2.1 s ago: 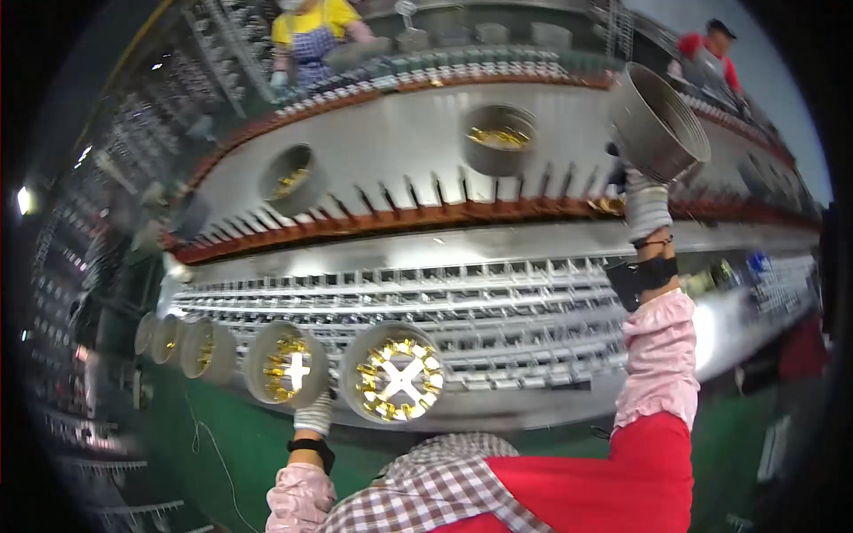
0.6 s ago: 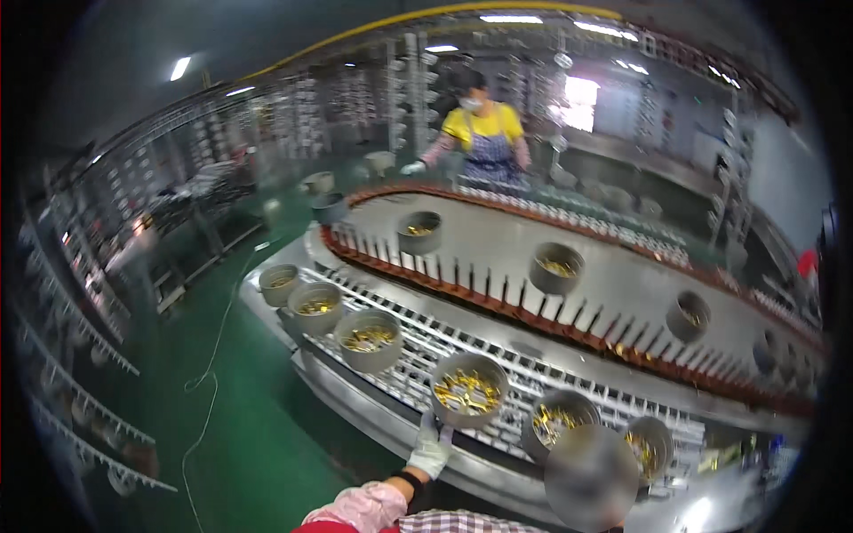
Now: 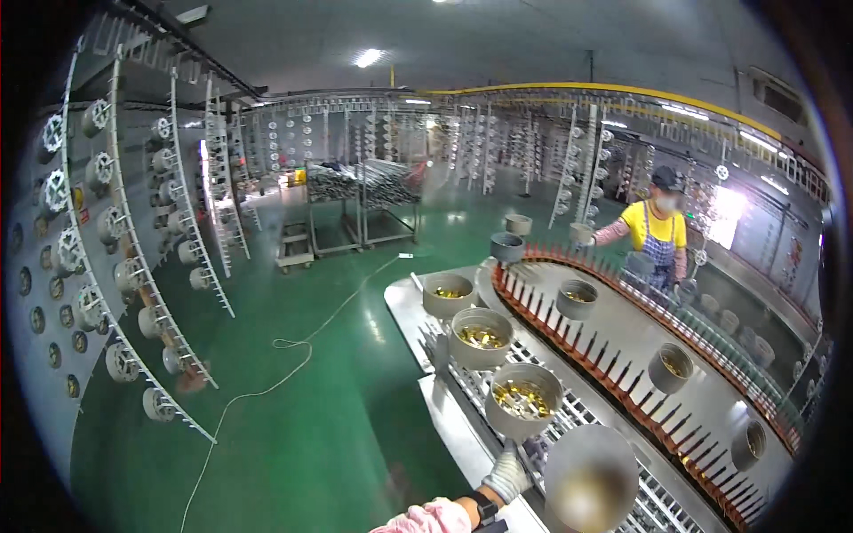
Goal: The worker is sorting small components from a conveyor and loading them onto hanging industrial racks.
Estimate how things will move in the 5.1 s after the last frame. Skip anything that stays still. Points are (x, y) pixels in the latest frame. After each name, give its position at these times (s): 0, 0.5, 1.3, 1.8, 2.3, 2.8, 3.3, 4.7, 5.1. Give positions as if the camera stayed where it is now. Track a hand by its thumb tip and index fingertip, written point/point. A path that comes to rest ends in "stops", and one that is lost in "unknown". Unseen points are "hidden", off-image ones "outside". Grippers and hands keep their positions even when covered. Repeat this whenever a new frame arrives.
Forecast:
white pegged hanging rack: (513, 450) (336, 395) hidden hidden hidden hidden hidden (477, 383) (474, 377)
gray cup with gold components: (446, 294) (265, 125) hidden hidden hidden hidden hidden hidden hidden
gray cup with gold components: (480, 337) (322, 219) hidden hidden hidden hidden hidden hidden hidden
gray cup with gold components: (522, 400) (404, 359) hidden hidden hidden hidden hidden hidden hidden
gray cup with gold components: (589, 480) (502, 522) (138, 510) (114, 506) hidden hidden hidden hidden hidden
left hand: (512, 434)/(530, 441) (337, 424)/(375, 427) unknown
right hand: outside outside outside outside outside (453, 517)/(457, 513) (443, 475)/(447, 475) (432, 392)/(434, 400) (507, 411)/(505, 406)

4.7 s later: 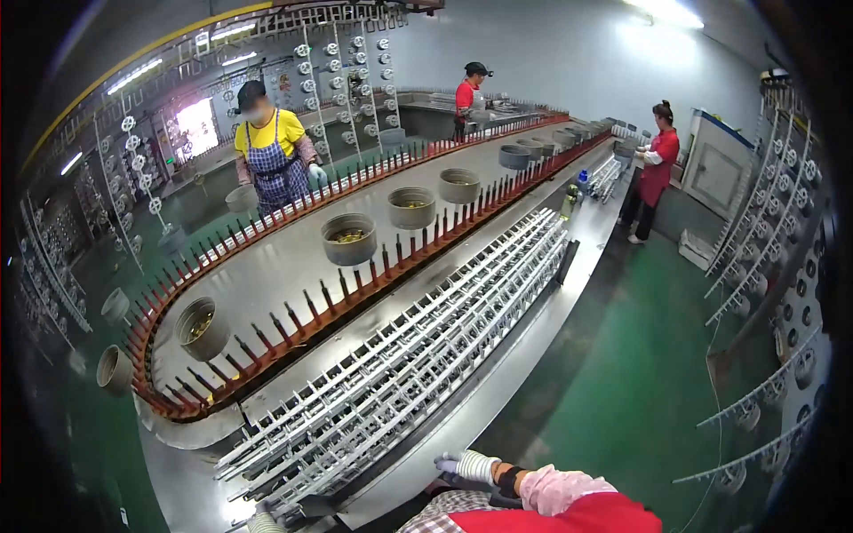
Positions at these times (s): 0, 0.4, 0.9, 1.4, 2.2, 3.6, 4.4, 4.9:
white pegged hanging rack: (407, 420) (405, 422) (429, 412) (450, 406) (456, 382) (421, 406) (439, 380) (439, 393)
gray cup with gold components: (411, 207) (411, 207) (411, 207) (411, 207) (411, 207) (353, 349) (383, 407) (390, 413)
gray cup with gold components: (530, 151) (530, 151) (530, 151) (530, 151) (530, 151) (530, 151) (530, 151) (427, 212)
left hand: (280, 519)/(253, 506) (247, 528)/(237, 518) outside outside (323, 495)/(310, 488) (286, 408)/(275, 409) (404, 438)/(396, 430) (403, 449)/(392, 447)
right hand: (439, 465)/(437, 464) (467, 367)/(454, 374) (500, 337)/(480, 340) (509, 344)/(494, 351) (503, 322)/(504, 314) (463, 318)/(460, 316) (456, 321)/(462, 324) (400, 261)/(401, 255)

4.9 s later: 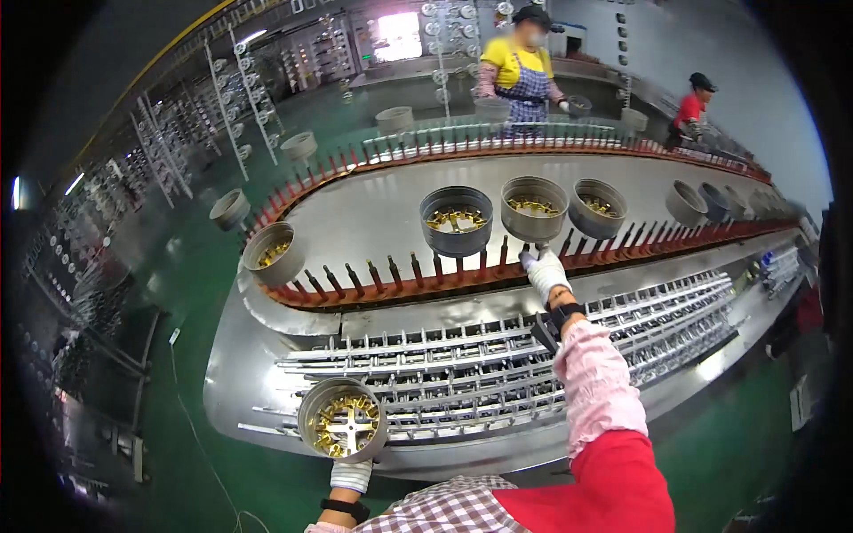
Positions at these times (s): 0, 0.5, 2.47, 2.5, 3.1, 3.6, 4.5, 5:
white pegged hanging rack: (473, 426) (471, 427) (495, 431) (494, 429) (505, 426) (505, 419) (566, 408) (557, 418)
gray cup with gold components: (343, 420) (347, 415) (330, 429) (330, 428) (333, 415) (344, 412) (368, 434) (435, 408)
gray cup with gold components: (533, 208) (503, 192) (436, 436) (434, 436) (441, 412) (457, 408) (527, 424) (516, 402)
blue-gray cup with gold components: (713, 203) (713, 203) (614, 209) (616, 206) (621, 358) (583, 387) (627, 391) (633, 369)
gray cup with gold components: hidden hidden hidden hidden hidden (746, 219) (746, 219) (699, 206)
left hand: (370, 449)/(368, 439) (372, 444)/(368, 433) (359, 455)/(359, 449) (359, 455)/(358, 447) (356, 444)/(352, 440) (367, 442)/(365, 439) (536, 437)/(533, 421) (529, 434)/(523, 425)
right hand: (526, 255)/(538, 247) (504, 241)/(504, 243) (603, 239)/(602, 236) (606, 233)/(605, 229) (582, 391)/(590, 363) (548, 415)/(551, 397) (639, 342)/(631, 336) (659, 239)/(661, 230)

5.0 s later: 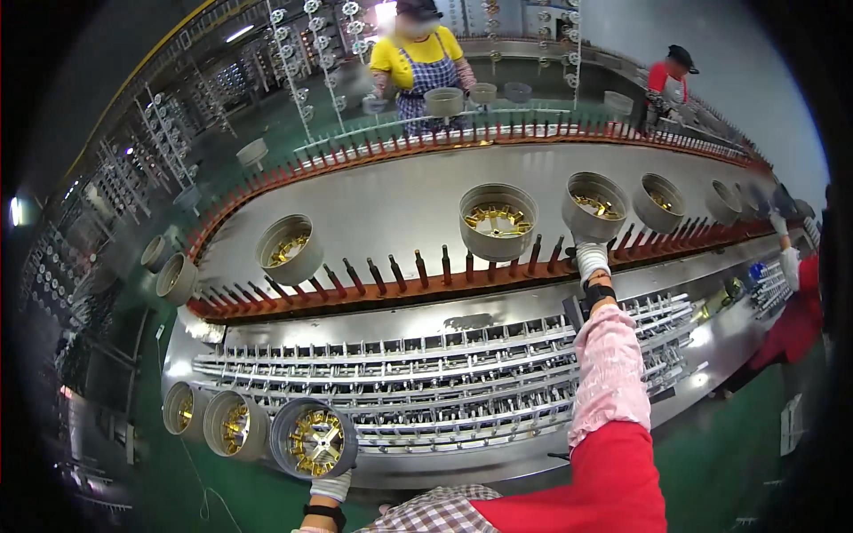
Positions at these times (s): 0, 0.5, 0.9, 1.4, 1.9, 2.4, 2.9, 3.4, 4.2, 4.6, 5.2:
white pegged hanging rack: (386, 449) (378, 446) (394, 436) (400, 432) (416, 445) (465, 441) (462, 443) (481, 431) (484, 416) (461, 422) (448, 422)
gray cup with gold components: (187, 410) (180, 413) (185, 408) (188, 405) (182, 426) (208, 424) (209, 416) (195, 422) (191, 409) (187, 410) (207, 422)
gray cup with gold components: (236, 425) (231, 423) (240, 414) (245, 407) (232, 430) (249, 432) (248, 427) (238, 426) (238, 412) (230, 416) (249, 427)
blue-gray cup with gold components: (313, 440) (312, 432) (327, 416) (331, 406) (311, 429) (309, 439) (303, 437) (302, 427) (309, 411) (296, 417) (305, 433)
gray cup with gold components: (594, 207) (549, 245) (417, 498) (419, 495) (477, 480) (474, 438) (459, 433) (475, 439) (474, 435) (450, 430) (453, 433)
gray cup with gold components: hidden hidden (723, 220) (723, 220) (723, 220) (723, 220) (694, 189) (649, 373) (585, 404) (567, 406) (499, 414)
left hand: (347, 459)/(344, 448) (345, 452)/(342, 439) (352, 445)/(352, 435) (350, 441)/(352, 430) (444, 470)/(443, 457) (446, 445)/(444, 444) (443, 448)/(444, 450) (450, 444)/(446, 431) (458, 441)/(454, 428) (432, 443)/(428, 426) (439, 450)/(437, 450)
right hand: (567, 247)/(572, 235) (551, 284)/(543, 280) (457, 436)/(457, 409) (451, 436)/(449, 413) (460, 451)/(451, 434) (655, 242)/(658, 234) (644, 201)/(640, 201) (590, 393)/(582, 382) (548, 421)/(542, 419) (552, 444)/(545, 432) (694, 273)/(694, 266)

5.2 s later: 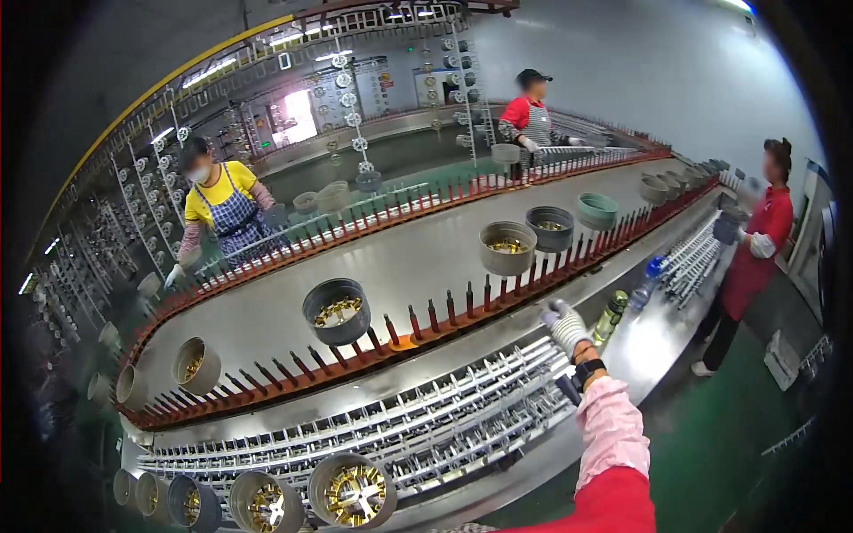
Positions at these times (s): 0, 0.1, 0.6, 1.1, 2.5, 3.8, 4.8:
white pegged hanging rack: (313, 501) (312, 504) (310, 521) (306, 524) (278, 517) hidden hidden
gray cup with gold components: (265, 505) (265, 504) (267, 516) (259, 517) (305, 484) hidden hidden
blue-gray cup with gold components: (549, 228) (549, 228) (522, 231) (491, 218) outside hidden hidden
left hand: (308, 525)/(310, 525) (308, 526)/(310, 527) outside outside/(295, 529) (278, 529)/(279, 523) unknown
right hand: (544, 315)/(548, 305) (548, 297)/(555, 287) (517, 272)/(523, 262) (500, 232)/(495, 231) (529, 437)/(530, 426) outside outside

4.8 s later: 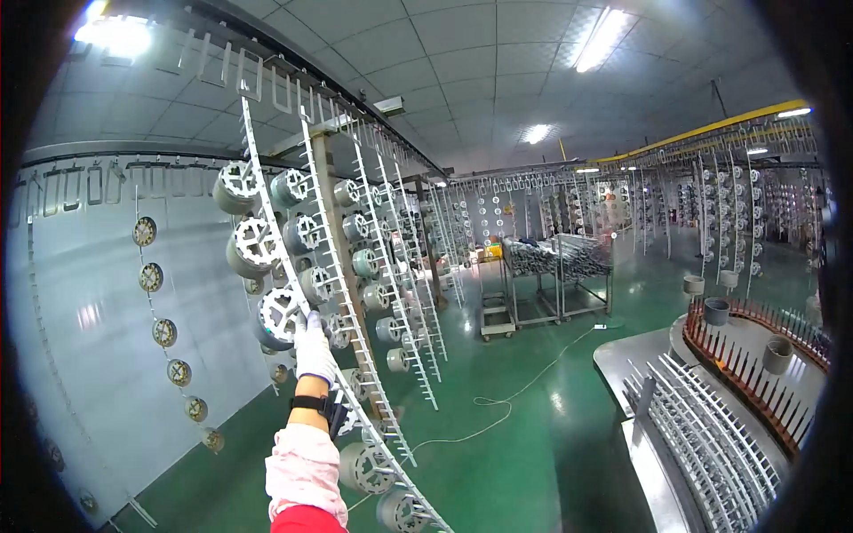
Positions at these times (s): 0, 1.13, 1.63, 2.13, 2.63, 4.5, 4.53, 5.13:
white pegged hanging rack: hidden (684, 489) (684, 489) (684, 489) (683, 474) (668, 441) (668, 439) (667, 431)
left hand: (314, 317)/(310, 310) (349, 368)/(344, 358) (545, 352)/(541, 350) (636, 365)/(640, 362) (650, 366)/(656, 361) (615, 367)/(618, 364) (616, 364)/(619, 363) (623, 361)/(626, 359)
right hand: outside (611, 482)/(613, 482) (635, 462)/(635, 467) (640, 459)/(642, 466) (654, 465)/(653, 472) (696, 465)/(696, 455) stops

